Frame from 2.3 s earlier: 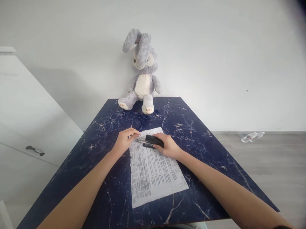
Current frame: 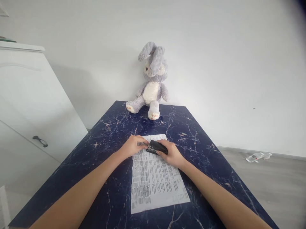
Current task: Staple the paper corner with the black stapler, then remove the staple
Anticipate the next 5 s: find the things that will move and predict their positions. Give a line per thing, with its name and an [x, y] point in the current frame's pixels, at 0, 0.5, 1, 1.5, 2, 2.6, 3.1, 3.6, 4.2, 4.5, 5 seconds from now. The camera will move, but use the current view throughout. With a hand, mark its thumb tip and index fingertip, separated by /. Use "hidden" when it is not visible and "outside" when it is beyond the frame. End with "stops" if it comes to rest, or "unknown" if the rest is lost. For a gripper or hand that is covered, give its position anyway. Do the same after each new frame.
black stapler: [157, 148] [157, 148] [157, 147] [156, 155] [180, 134] [177, 144] [175, 148] [170, 147] [167, 148] [176, 148] [149, 143]
printed paper sheets: [156, 173] [156, 173] [156, 173] [156, 173] [156, 173] [153, 167] [153, 169] [154, 170] stops
left hand: [147, 147]/[149, 146] [148, 148]/[149, 145] [145, 148]/[147, 146] [150, 158]/[153, 146] [152, 148]/[152, 139] [148, 147]/[150, 139] [155, 159]/[161, 150] [156, 162]/[165, 156] [156, 161]/[164, 156] [155, 161]/[164, 157] [139, 133]/[140, 140]
right hand: [158, 151]/[155, 144] [158, 151]/[156, 144] [159, 151]/[156, 144] [156, 159]/[153, 150] [179, 137]/[179, 131] [177, 148]/[173, 143] [174, 152]/[169, 147] [169, 141]/[170, 149] [166, 144]/[169, 147] [178, 153]/[177, 149] [152, 148]/[152, 146]

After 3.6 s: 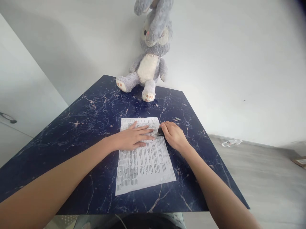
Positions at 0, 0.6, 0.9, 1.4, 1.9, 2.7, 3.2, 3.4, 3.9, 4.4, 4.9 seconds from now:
black stapler: [163, 131] [159, 131] [168, 132] [140, 126] [178, 140] [133, 133] [127, 135] [144, 136] [148, 134] stops
printed paper sheets: [143, 153] [143, 153] [143, 153] [143, 155] [179, 161] [130, 157] [120, 158] [140, 155] [148, 154] stops
left hand: [146, 145]/[156, 139] [146, 144]/[155, 139] [145, 145]/[155, 140] [129, 113]/[130, 121] [132, 115]/[132, 123] [103, 99]/[111, 109] [103, 100]/[110, 111] [127, 111]/[130, 119] [135, 126]/[139, 126] [136, 124]/[141, 124] [129, 108]/[139, 117]
right hand: [162, 124]/[162, 132] [159, 127]/[161, 131] [170, 137]/[170, 133] [143, 131]/[143, 129] [183, 134]/[181, 138] [128, 115]/[131, 108] [124, 128]/[114, 125] [141, 129]/[134, 125] [152, 139]/[154, 135] [158, 140]/[152, 132] [161, 140]/[153, 132]

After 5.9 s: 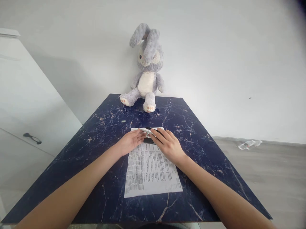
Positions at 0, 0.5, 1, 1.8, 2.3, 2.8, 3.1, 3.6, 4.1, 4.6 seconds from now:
black stapler: [151, 136] [155, 135] [159, 135] [151, 139] [155, 143] stops
small strip of staples: hidden [144, 132] hidden hidden [173, 124] [179, 127] stops
left hand: [141, 129]/[146, 131] [138, 126]/[144, 131] [139, 130]/[140, 128] [151, 144]/[149, 139] [130, 124]/[132, 123] [124, 128]/[127, 127] [128, 126]/[131, 127] [140, 132]/[144, 130] [143, 144]/[147, 137] [142, 145]/[146, 142]
right hand: [159, 140]/[148, 136] [160, 141]/[149, 137] [166, 137]/[161, 133] [154, 148]/[148, 143] [174, 127]/[172, 125] [179, 127]/[179, 124] [166, 130]/[163, 127] [158, 142]/[155, 133] [157, 142]/[155, 133] [156, 147]/[153, 138]

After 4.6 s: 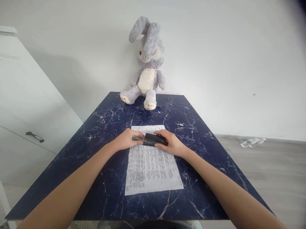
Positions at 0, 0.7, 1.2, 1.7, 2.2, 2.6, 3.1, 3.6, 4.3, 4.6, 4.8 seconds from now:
black stapler: [154, 140] [154, 145] [156, 147] [192, 152] [150, 148] [131, 146] [158, 147] [159, 146] [183, 137] [181, 139] [178, 141]
printed paper sheets: [152, 159] [152, 159] [157, 159] [190, 165] [150, 161] [130, 159] [158, 158] [159, 160] [152, 150] stops
left hand: [143, 143]/[146, 140] [149, 147]/[151, 140] [141, 132]/[142, 130] [141, 132]/[145, 133] [115, 114]/[121, 120] [113, 113]/[119, 121] [141, 135]/[147, 138] [146, 140]/[148, 133] [140, 130]/[142, 126] stops
right hand: [156, 144]/[154, 135] [155, 148]/[154, 142] [157, 150]/[159, 147] [201, 131]/[191, 129] [138, 130]/[138, 121] [123, 130]/[117, 125] [150, 133]/[143, 131] [160, 149]/[161, 146] [183, 143]/[178, 136] [181, 144]/[179, 143] [177, 147]/[174, 143]

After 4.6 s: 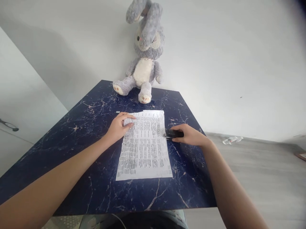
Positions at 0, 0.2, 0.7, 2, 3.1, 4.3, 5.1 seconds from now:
black stapler: [174, 134] [170, 136] [169, 139] [183, 128] [131, 138] [140, 138] [144, 125]
printed paper sheets: [144, 144] [143, 145] [145, 147] [144, 149] [137, 157] [143, 156] [143, 156]
left hand: [133, 124]/[135, 119] [132, 124]/[135, 120] [133, 125]/[136, 120] [132, 129]/[136, 123] [102, 112]/[108, 112] [126, 113]/[132, 116] [126, 113]/[135, 117]
right hand: [173, 139]/[171, 139] [169, 142]/[167, 138] [172, 120]/[169, 128] [180, 131]/[183, 130] [128, 131]/[135, 136] [146, 151]/[144, 140] [152, 133]/[141, 124]

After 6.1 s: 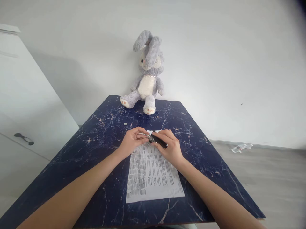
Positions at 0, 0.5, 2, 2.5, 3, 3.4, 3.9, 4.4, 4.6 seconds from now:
black stapler: [158, 140] [159, 142] [156, 139] [155, 142] [155, 142] [156, 142] [154, 151] [154, 151] [180, 154]
printed paper sheets: [153, 165] [153, 165] [153, 165] [153, 165] [153, 165] [153, 165] [153, 165] [161, 165] [185, 169]
small strip of staples: [126, 124] hidden [136, 129] hidden hidden hidden hidden hidden hidden
small strip of staples: [161, 131] [175, 128] [180, 130] [180, 130] [180, 130] [180, 130] [180, 130] [180, 130] hidden
left hand: [148, 140]/[147, 134] [129, 125]/[132, 121] [140, 130]/[140, 127] [146, 138]/[148, 137] [146, 142]/[148, 140] [146, 141]/[149, 138] [150, 156]/[153, 142] [131, 123]/[136, 127] [133, 123]/[138, 127]
right hand: [154, 142]/[153, 134] [175, 129]/[175, 128] [158, 145]/[157, 140] [159, 147]/[155, 141] [159, 146]/[156, 140] [160, 146]/[157, 140] [156, 153]/[153, 146] [157, 154]/[153, 149] [184, 152]/[178, 145]

